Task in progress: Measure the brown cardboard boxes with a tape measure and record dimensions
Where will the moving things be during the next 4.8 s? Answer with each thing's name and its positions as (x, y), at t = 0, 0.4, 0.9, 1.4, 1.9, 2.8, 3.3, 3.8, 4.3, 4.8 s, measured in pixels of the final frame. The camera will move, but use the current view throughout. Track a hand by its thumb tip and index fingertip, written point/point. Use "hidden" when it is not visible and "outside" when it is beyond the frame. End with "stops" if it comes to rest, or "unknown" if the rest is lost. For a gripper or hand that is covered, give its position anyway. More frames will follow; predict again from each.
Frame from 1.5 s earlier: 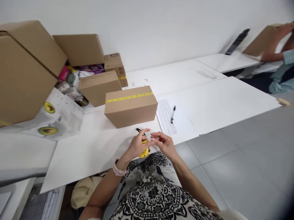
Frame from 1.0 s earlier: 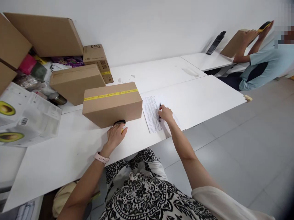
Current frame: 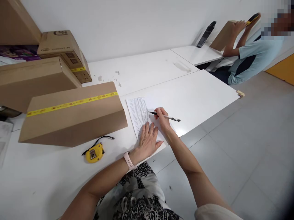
right hand: (156, 108)/(154, 113) (150, 113)/(153, 115) (152, 116)/(156, 118) stops

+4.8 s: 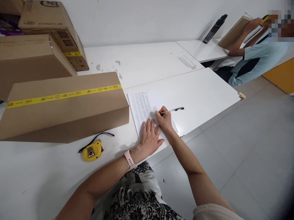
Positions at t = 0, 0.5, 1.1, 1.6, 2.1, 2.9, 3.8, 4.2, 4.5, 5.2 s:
yellow tape measure: (92, 151) (92, 151) (92, 151) (95, 152) (115, 203) outside outside outside outside (14, 168)
black and clear pen: (170, 111) (169, 111) (162, 118) (150, 121) (147, 150) stops
left hand: (164, 139)/(159, 126) (164, 139)/(159, 126) (163, 141)/(159, 128) (100, 155)/(95, 144) (117, 210)/(114, 182) outside/(70, 212) (69, 216)/(91, 190) (13, 183)/(26, 177) (28, 161)/(33, 157) (40, 150)/(47, 140)
right hand: (157, 112)/(160, 115) (157, 113)/(160, 115) (158, 110)/(155, 108) (158, 113)/(150, 106) (124, 187)/(114, 179) (148, 210)/(154, 199) (4, 193)/(50, 156) (144, 130)/(149, 124) (128, 120)/(134, 113) (128, 115)/(132, 111)

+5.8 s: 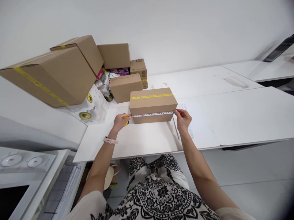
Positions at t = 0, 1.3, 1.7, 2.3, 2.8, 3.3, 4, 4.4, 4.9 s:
yellow tape measure: (125, 120) (126, 125) (130, 131) (136, 134) (123, 127) (136, 164) (153, 157) (152, 159) (147, 157)
oblong brown cardboard box with yellow tape stripe: (153, 105) (154, 108) (154, 108) (155, 107) (155, 122) stops
left hand: (131, 117)/(131, 117) (130, 122)/(132, 121) (135, 128)/(137, 127) (142, 128)/(142, 127) (128, 118)/(128, 118) (141, 148)/(139, 152) (155, 141)/(158, 141) (153, 142)/(157, 139) (151, 140)/(151, 135)
right hand: (175, 110)/(177, 110) (180, 110)/(182, 110) (181, 115)/(183, 113) (181, 106)/(179, 105) (175, 108)/(177, 103) (156, 93)/(150, 89) (148, 104)/(148, 105) stops

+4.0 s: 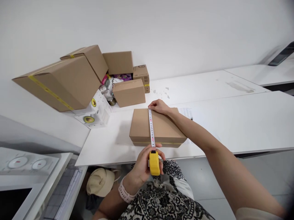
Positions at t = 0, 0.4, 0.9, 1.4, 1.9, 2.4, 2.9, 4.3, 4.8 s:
yellow tape measure: (154, 163) (154, 165) (149, 163) (148, 161) (144, 160) (127, 163) (121, 154) (144, 137) (146, 141)
oblong brown cardboard box with yellow tape stripe: (157, 127) (157, 127) (157, 127) (157, 127) (157, 127) (157, 127) (156, 123) (154, 114) (154, 114)
left hand: (156, 147)/(160, 146) (155, 147)/(159, 144) (153, 146)/(152, 140) (152, 142)/(151, 141) (150, 142)/(150, 141) (129, 148)/(127, 149) (126, 136)/(123, 136) (149, 127)/(147, 124) (151, 128)/(147, 121)
right hand: (150, 108)/(150, 109) (150, 109)/(151, 110) (149, 109)/(151, 110) (149, 109)/(151, 110) (149, 102)/(150, 102) (189, 137)/(186, 135) (182, 133)/(183, 125) (151, 100)/(144, 98) (150, 100)/(144, 100)

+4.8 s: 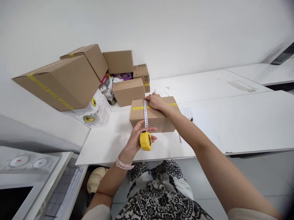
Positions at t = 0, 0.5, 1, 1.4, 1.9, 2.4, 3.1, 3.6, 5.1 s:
yellow tape measure: (146, 141) (146, 142) (146, 142) (146, 142) (146, 142) (145, 140) (164, 145) (155, 142) (148, 127)
black and clear pen: (192, 120) (192, 120) (192, 120) (192, 120) (192, 120) (192, 120) (192, 120) (192, 120) (211, 119)
left hand: (150, 128)/(146, 121) (150, 127)/(146, 120) (150, 128)/(146, 121) (151, 127)/(146, 120) (151, 128)/(147, 120) (150, 128)/(146, 120) (167, 137)/(171, 138) (156, 138)/(161, 138) (182, 135)/(183, 129)
right hand: (150, 100)/(144, 100) (149, 100)/(144, 100) (150, 100)/(144, 100) (150, 100)/(145, 100) (149, 100)/(144, 99) (150, 99)/(144, 97) (190, 125)/(194, 126) (200, 132)/(197, 129) (207, 116)/(208, 115)

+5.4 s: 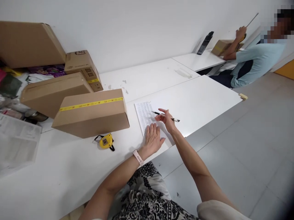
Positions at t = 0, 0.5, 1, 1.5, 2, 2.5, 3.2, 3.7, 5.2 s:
right hand: (167, 109)/(159, 112) (156, 116)/(159, 117) (159, 118)/(163, 121) stops

